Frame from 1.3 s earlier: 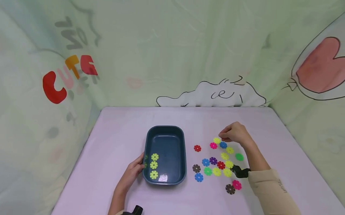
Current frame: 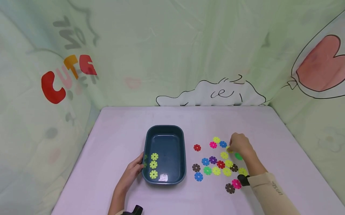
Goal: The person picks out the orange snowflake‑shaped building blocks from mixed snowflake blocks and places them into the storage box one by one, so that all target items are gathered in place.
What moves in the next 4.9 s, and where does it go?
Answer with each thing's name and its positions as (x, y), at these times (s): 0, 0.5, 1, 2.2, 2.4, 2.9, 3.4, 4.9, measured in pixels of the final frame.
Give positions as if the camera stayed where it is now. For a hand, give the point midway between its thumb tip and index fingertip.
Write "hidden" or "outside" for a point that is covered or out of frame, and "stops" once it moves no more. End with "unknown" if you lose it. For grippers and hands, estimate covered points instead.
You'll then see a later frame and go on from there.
yellow snowflake block: (229, 149) (228, 150) (228, 150) (229, 147) (228, 142) (225, 127) (223, 129) (165, 131)
right hand: (237, 148) (237, 148) (237, 148) (237, 144) (236, 139) (233, 124) (231, 126) (174, 128)

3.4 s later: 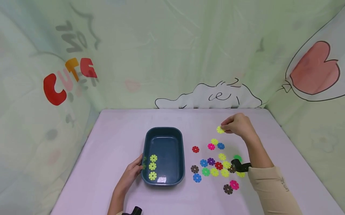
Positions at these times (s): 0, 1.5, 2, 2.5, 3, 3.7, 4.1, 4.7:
yellow snowflake block: (220, 130) (165, 133) (156, 142) (154, 145) (153, 149) stops
right hand: (228, 127) (173, 130) (164, 138) (162, 142) (161, 145) (162, 146) (162, 146) (163, 141)

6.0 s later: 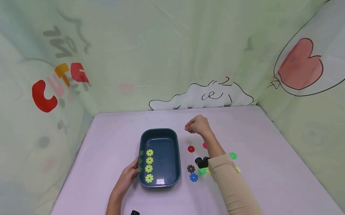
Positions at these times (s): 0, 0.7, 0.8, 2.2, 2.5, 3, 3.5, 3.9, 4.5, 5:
yellow snowflake block: (209, 140) (209, 140) (209, 140) (209, 139) (209, 140) (210, 141) (203, 133) (200, 133) (184, 128) (164, 129)
right hand: (193, 128) (213, 129) (214, 130) (216, 139) (216, 139) (216, 138) (211, 129) (209, 129) (191, 124) (171, 125)

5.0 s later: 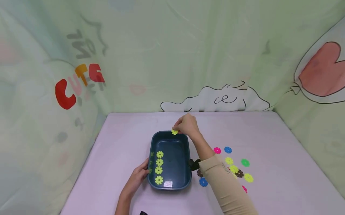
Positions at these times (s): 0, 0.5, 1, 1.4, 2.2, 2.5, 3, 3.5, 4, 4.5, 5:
yellow snowflake block: (175, 131) (166, 135) (161, 139) (160, 142) (160, 147) stops
right hand: (182, 128) (174, 130) (168, 135) (168, 139) (169, 144) (169, 143) (170, 143) (170, 138) (177, 132) (197, 132) (218, 139)

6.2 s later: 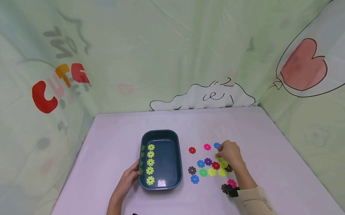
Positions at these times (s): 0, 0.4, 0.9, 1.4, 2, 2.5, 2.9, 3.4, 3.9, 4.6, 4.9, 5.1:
yellow snowflake block: (219, 157) (218, 156) (217, 156) (218, 155) (218, 156) (208, 144) (201, 141) (182, 133) (162, 133) (157, 137) (158, 141) (158, 143)
right hand: (225, 154) (225, 156) (226, 156) (225, 155) (225, 152) (215, 142) (208, 138) (189, 130) (171, 130) (165, 134) (167, 137) (166, 140)

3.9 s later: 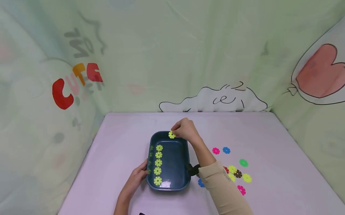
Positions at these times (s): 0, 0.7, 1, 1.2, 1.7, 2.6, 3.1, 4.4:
yellow snowflake block: (172, 134) (166, 138) (167, 142) (167, 144) (167, 145) stops
right hand: (180, 131) (174, 135) (175, 139) (175, 141) (175, 142) (175, 144) (174, 144) (191, 136)

